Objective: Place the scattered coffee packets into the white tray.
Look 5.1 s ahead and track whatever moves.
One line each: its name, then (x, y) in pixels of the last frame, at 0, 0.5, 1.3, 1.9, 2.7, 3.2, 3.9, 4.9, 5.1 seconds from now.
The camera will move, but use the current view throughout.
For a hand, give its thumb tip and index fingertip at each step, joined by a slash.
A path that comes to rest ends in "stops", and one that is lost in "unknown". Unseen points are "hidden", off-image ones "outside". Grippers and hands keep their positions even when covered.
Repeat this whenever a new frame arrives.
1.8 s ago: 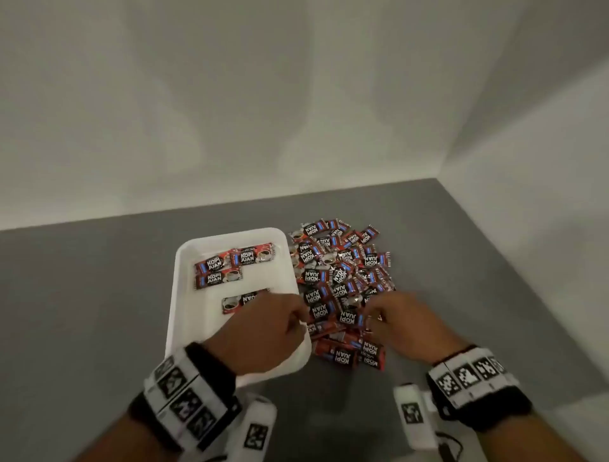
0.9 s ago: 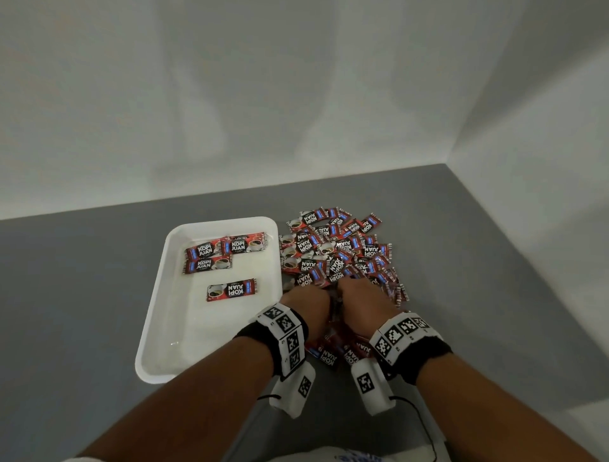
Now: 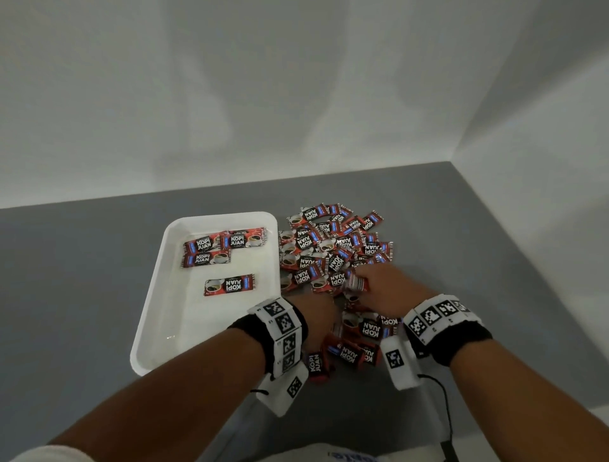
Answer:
handful of red coffee packets: (356, 284) (341, 273) (358, 292) (371, 283) (361, 258) (229, 314) (221, 338) (218, 334) (218, 334)
handful of red coffee packets: hidden hidden (335, 263) (339, 288) (314, 241) (219, 334) (212, 347) (186, 353) (186, 353)
left hand: (312, 339)/(323, 325) (322, 290)/(316, 294) (327, 269)/(319, 273) (325, 299)/(319, 299) (312, 259)/(311, 243) (212, 345)/(216, 329) (212, 355)/(225, 322) (332, 330)/(332, 315) (333, 309)/(342, 296)
right hand: (360, 297)/(358, 294) (345, 277)/(343, 276) (353, 308)/(361, 297) (374, 297)/(376, 290) (352, 276)/(346, 262) (239, 313)/(243, 310) (232, 347)/(223, 333) (377, 307)/(376, 307) (388, 307)/(383, 304)

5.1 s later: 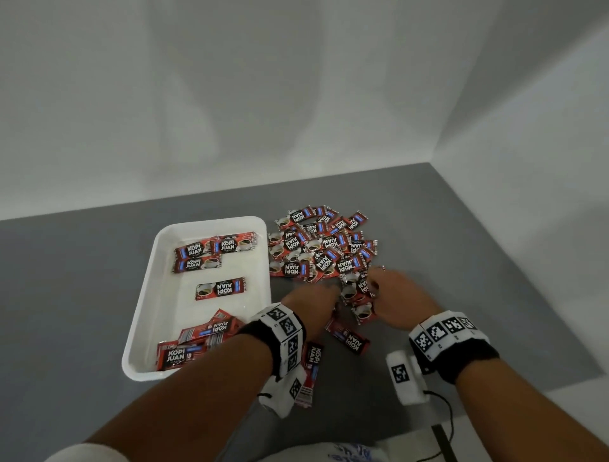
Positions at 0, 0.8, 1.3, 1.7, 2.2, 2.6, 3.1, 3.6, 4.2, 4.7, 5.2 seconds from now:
red Kopi Juan coffee packet: (348, 337) (348, 337) (340, 322) hidden hidden hidden hidden hidden hidden hidden hidden
handful of red coffee packets: (356, 289) (361, 297) (344, 312) (358, 283) (357, 283) (359, 281) (358, 280) (359, 286) (312, 252) (210, 319) (219, 318)
handful of red coffee packets: hidden hidden hidden hidden hidden hidden (328, 252) (324, 263) (266, 244) (196, 326) (196, 330)
left hand: (323, 305)/(332, 293) (318, 345)/(320, 335) (312, 268)/(305, 258) (314, 251)/(308, 253) (314, 257)/(307, 263) (332, 265)/(318, 264) (323, 252)/(320, 251) (310, 263)/(310, 262) (269, 258)/(261, 249) (202, 340)/(196, 328) (191, 337)/(197, 321)
right hand: (375, 301)/(371, 298) (367, 316)/(373, 316) (341, 330)/(342, 310) (367, 282)/(363, 271) (358, 292)/(360, 286) (362, 288)/(361, 276) (363, 286)/(359, 268) (362, 294)/(357, 274) (297, 273)/(298, 258) (220, 323)/(215, 306) (240, 325)/(225, 313)

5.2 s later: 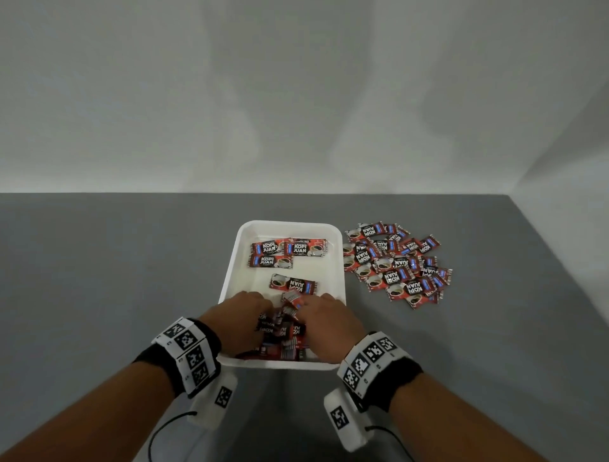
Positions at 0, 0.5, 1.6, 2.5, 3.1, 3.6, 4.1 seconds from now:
handful of red coffee packets: hidden (395, 281) (430, 281) (415, 305) (404, 292) (420, 277) (413, 272)
handful of red coffee packets: hidden hidden hidden hidden hidden (388, 271) (386, 248)
left hand: (267, 332)/(271, 317) (359, 282)/(360, 282) (396, 272)/(392, 261) (384, 267)/(385, 268) (395, 250)/(391, 250) (384, 284)/(376, 273) (378, 248)/(372, 242)
right hand: (313, 330)/(298, 315) (405, 283)/(401, 281) (436, 281)/(436, 281) (423, 314)/(418, 304) (407, 304)/(407, 282) (421, 288)/(422, 287) (422, 274)/(422, 266)

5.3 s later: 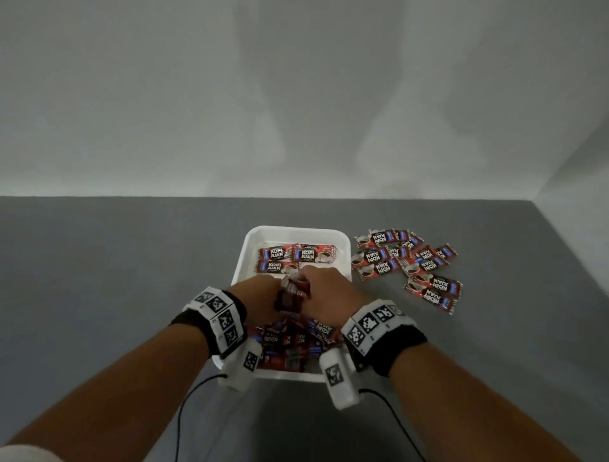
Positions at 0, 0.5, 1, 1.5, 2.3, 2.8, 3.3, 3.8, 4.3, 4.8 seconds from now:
handful of red coffee packets: (297, 286) (295, 318) (302, 313) hidden hidden hidden hidden hidden hidden hidden
handful of red coffee packets: (285, 301) (277, 319) (278, 318) hidden hidden hidden hidden hidden hidden hidden
handful of red coffee packets: (433, 293) (433, 293) (433, 293) (421, 284) (426, 313) (439, 275) (439, 288) (426, 267) (442, 255) (435, 283)
left hand: (283, 312)/(283, 304) (270, 324)/(284, 299) (272, 309)/(282, 297) (377, 271)/(376, 270) (388, 281)/(388, 271) (403, 265)/(398, 266) (382, 253)/(376, 250) (390, 268)/(383, 260) (376, 254)/(370, 245) (400, 250)/(397, 239)
right hand: (300, 301)/(300, 286) (294, 346)/(289, 305) (313, 323)/(306, 307) (425, 295)/(420, 289) (434, 317)/(436, 311) (439, 284)/(438, 273) (437, 293)/(435, 289) (427, 276)/(425, 269) (433, 266)/(440, 265) (435, 300)/(437, 289)

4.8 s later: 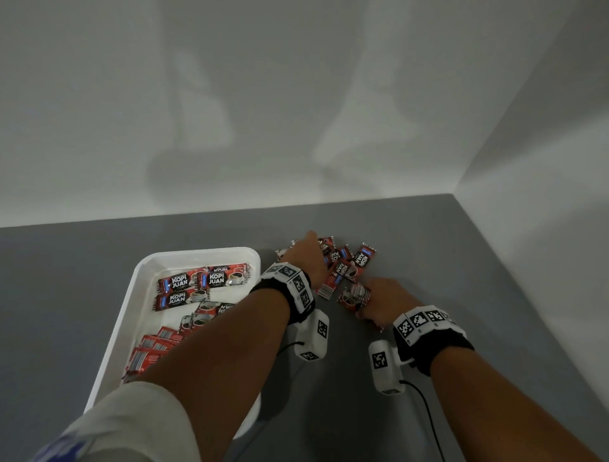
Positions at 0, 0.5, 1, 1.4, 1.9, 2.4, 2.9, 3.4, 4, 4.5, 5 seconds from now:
handful of red coffee packets: (355, 296) (365, 258) (362, 265) (365, 276) (333, 250) (337, 268) (340, 287) (227, 285) (185, 319) hidden hidden
handful of red coffee packets: hidden (325, 254) (337, 272) (311, 247) (311, 254) (316, 234) (320, 236) (195, 290) (173, 311) hidden hidden
heap of red coffee packets: hidden hidden hidden hidden hidden hidden hidden (217, 357) (217, 357) (218, 318) (219, 324)
left hand: (319, 262)/(315, 251) (323, 259)/(315, 264) (332, 280)/(324, 264) (314, 256)/(300, 246) (297, 262)/(293, 257) (305, 241)/(300, 233) (309, 254)/(306, 248) (184, 309)/(184, 299) (151, 322)/(157, 321) (179, 297)/(181, 281) (188, 305)/(184, 289)
right hand: (357, 313)/(360, 299) (376, 274)/(367, 266) (371, 273)/(366, 267) (364, 284)/(371, 274) (343, 256)/(333, 251) (352, 273)/(348, 274) (347, 296)/(348, 286) (244, 306)/(234, 287) (201, 323)/(210, 313) (208, 292)/(216, 275) (211, 298)/(217, 277)

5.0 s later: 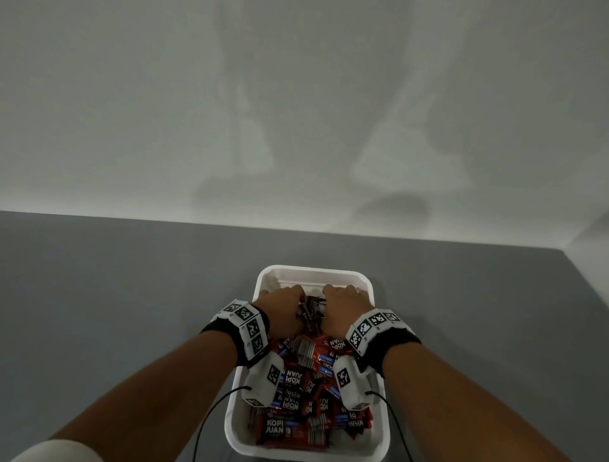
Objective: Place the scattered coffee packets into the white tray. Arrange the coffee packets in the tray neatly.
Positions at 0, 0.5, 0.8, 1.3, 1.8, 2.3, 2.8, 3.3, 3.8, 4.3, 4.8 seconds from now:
heap of red coffee packets: (312, 343) (313, 366) (313, 376) (312, 383) (315, 380) (315, 399) (312, 403) (310, 409) (311, 402) (314, 402) (305, 402)
left hand: (307, 321)/(300, 304) (303, 363)/(306, 333) (304, 360)/(300, 351) outside/(310, 368) outside/(314, 354) outside/(314, 357) outside/(312, 370) outside/(308, 384) outside/(307, 376) (286, 380)/(295, 370) (288, 345)/(291, 352)
right hand: (324, 318)/(327, 299) (328, 360)/(328, 339) (328, 357)/(326, 346) outside/(319, 369) (291, 407)/(311, 323) outside/(309, 365) outside/(308, 377) outside/(308, 386) outside/(311, 361) (347, 411)/(324, 366) (327, 389)/(323, 366)

